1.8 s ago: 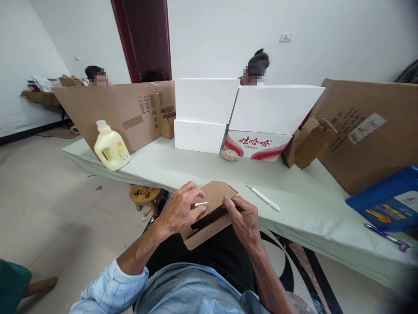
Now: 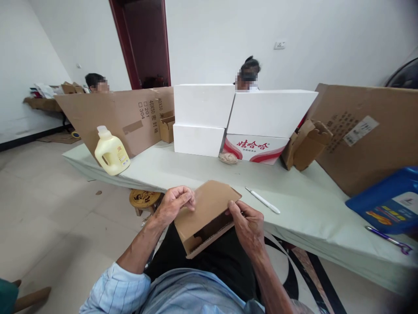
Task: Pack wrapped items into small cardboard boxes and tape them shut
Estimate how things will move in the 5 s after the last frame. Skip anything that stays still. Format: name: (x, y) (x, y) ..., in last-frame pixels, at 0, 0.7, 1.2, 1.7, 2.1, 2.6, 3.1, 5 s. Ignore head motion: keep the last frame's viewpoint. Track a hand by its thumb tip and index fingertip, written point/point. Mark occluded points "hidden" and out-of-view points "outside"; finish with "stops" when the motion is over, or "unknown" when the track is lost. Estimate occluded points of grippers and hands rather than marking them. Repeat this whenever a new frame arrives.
small brown cardboard box: (206, 218) (212, 181) stops
strip of clear tape: (193, 200) (204, 170) (208, 169) (209, 172) (209, 171) (208, 170) (198, 158) hidden
left hand: (194, 192)/(191, 200) (202, 165)/(200, 173) (208, 166)/(204, 173) (210, 168)/(204, 176) (207, 165)/(207, 174) (209, 168)/(206, 173) (198, 153)/(195, 158) (229, 170)/(234, 160)
right hand: (231, 200)/(229, 216) (229, 149)/(227, 159) (218, 163)/(208, 160) (214, 171)/(213, 176) (214, 166)/(214, 173) (223, 157)/(217, 160) (217, 174)/(223, 176) (232, 182)/(234, 188)

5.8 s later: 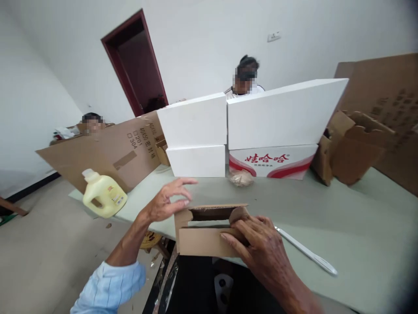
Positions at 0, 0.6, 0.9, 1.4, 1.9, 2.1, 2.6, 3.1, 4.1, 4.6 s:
small brown cardboard box: (210, 230) (208, 240) (210, 239) (208, 237) (208, 238) (204, 238) (198, 241) (201, 236) (209, 225) (203, 230)
left hand: (191, 201)/(194, 203) (184, 220)/(190, 217) (194, 232)/(194, 209) (182, 248)/(194, 209) (178, 250)/(190, 211) (178, 254)/(186, 212) (179, 249)/(179, 210) (184, 253)/(178, 213) (186, 217)/(168, 193) (177, 203)/(160, 187)
right hand: (226, 229)/(235, 238) (220, 221)/(229, 223) (222, 216)/(230, 222) (221, 216)/(227, 220) (220, 220)/(229, 226) (219, 223)/(228, 228) (225, 258)/(228, 263) (224, 259)/(224, 245) (243, 231)/(245, 223) (247, 255)/(265, 268)

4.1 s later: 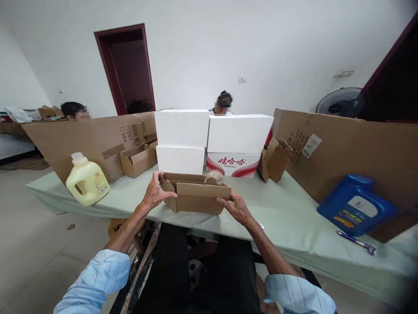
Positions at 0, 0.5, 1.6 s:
small brown cardboard box: (196, 194) (190, 198) (312, 169)
left hand: (177, 194)/(164, 175) (171, 183)/(156, 171) (170, 210)/(168, 209)
right hand: (217, 198)/(218, 196) (218, 215)/(228, 222) (304, 187)/(314, 188)

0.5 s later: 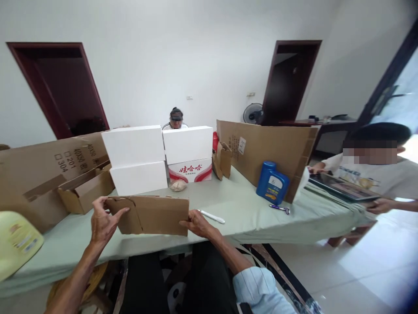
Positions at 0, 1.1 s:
small brown cardboard box: (150, 215) (242, 162)
left hand: (127, 205)/(107, 196) (133, 236)/(132, 236)
right hand: (181, 223)/(191, 226) (241, 177)/(247, 176)

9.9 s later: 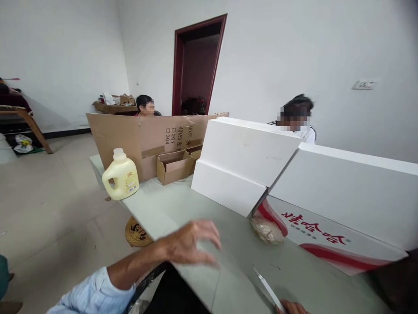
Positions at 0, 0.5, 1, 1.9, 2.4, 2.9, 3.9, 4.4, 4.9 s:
small brown cardboard box: (175, 167) (175, 168) (185, 215) (242, 303) (237, 300) (239, 291) (234, 274) (232, 275) (223, 280)
white craft knife: (269, 290) (269, 290) (269, 290) (269, 290) (269, 290) (269, 290) (281, 310) (301, 296) (237, 277)
left hand: (214, 265)/(214, 253) (170, 173)/(168, 171) (161, 219)/(160, 223) (178, 267)/(193, 240) (176, 288)/(197, 254) (183, 284)/(200, 227) (194, 274)/(203, 236) (193, 278)/(195, 248) (190, 290)/(194, 259)

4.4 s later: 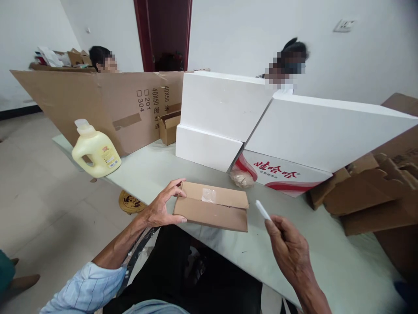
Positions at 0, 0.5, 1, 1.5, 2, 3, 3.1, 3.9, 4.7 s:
small brown cardboard box: (211, 206) (209, 211) (208, 211) (211, 210) (211, 207) (211, 210) (211, 209) (212, 215) (212, 212)
white craft knife: (264, 212) (216, 209) (214, 207) (220, 206) (237, 219) (278, 249) (278, 249) (278, 249) hidden
left hand: (184, 219)/(184, 198) (183, 227)/(183, 206) (183, 228)/(183, 206) (181, 226)/(185, 203) (180, 226)/(182, 202) (187, 224)/(194, 197) (189, 223)/(195, 195) (189, 224)/(197, 199) (186, 220)/(194, 199)
right hand: (266, 220)/(263, 223) (230, 213)/(232, 222) (227, 205)/(234, 216) (230, 203)/(243, 213) unknown

